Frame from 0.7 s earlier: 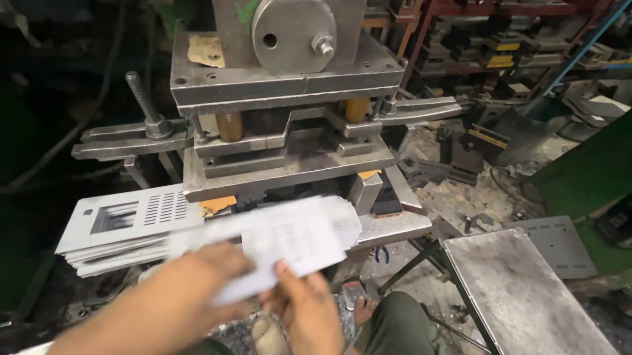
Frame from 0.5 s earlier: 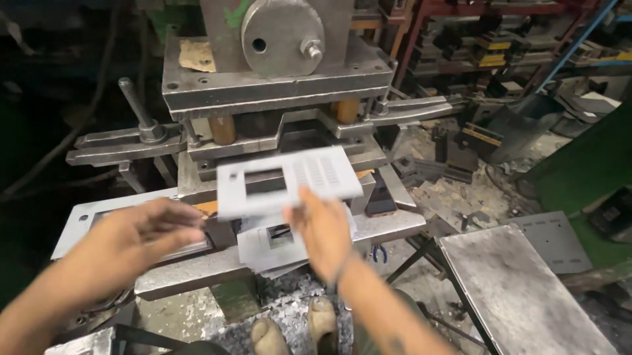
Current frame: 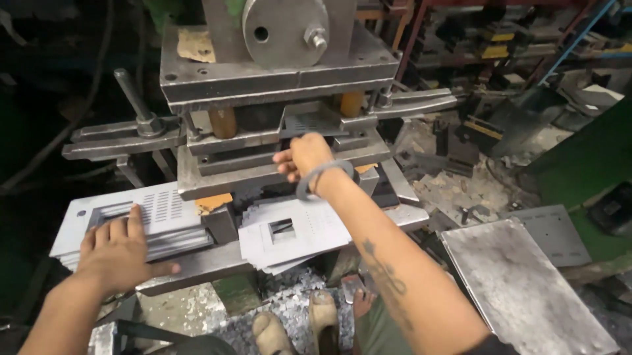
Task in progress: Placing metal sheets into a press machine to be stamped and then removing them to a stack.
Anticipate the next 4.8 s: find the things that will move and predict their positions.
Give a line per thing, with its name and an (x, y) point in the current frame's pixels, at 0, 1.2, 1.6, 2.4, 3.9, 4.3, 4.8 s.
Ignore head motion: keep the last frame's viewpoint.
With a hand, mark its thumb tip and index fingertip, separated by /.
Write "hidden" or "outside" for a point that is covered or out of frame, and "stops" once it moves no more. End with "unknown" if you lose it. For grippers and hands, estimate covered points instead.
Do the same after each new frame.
slotted metal sheet with window: (310, 124) (305, 133) (303, 132) (295, 236) stops
slotted metal sheet with window: (126, 212) (126, 212) (126, 212) (136, 221) hidden (291, 180) (299, 136)
left hand: (181, 264)/(133, 207) (173, 253)/(128, 214) (171, 255)/(127, 211) (111, 268)/(136, 220) unknown
right hand: (297, 149)/(289, 147) (300, 151)/(290, 144) (298, 145)/(290, 139) (336, 289)/(327, 306) (308, 317)/(300, 329) (295, 210)/(282, 210) (293, 154)/(286, 158)

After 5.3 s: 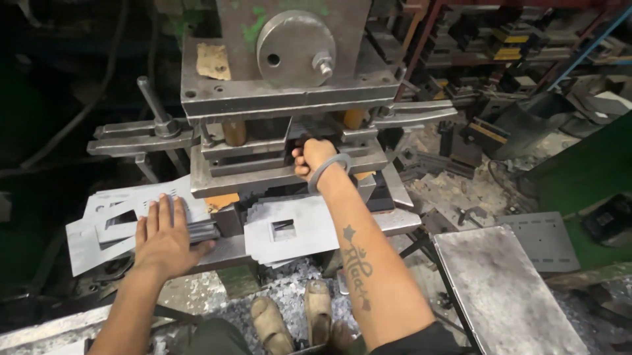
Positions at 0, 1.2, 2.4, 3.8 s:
slotted metal sheet with window: (310, 131) (310, 130) (298, 223) (298, 223)
slotted metal sheet with window: (128, 223) (128, 223) (130, 223) (309, 129)
left hand: (212, 243)/(176, 201) (201, 229)/(167, 200) (65, 296)/(74, 291) (63, 231)/(62, 251)
right hand: (309, 146)/(299, 144) (308, 147)/(300, 146) (320, 243)/(312, 256) (306, 147)/(297, 143)

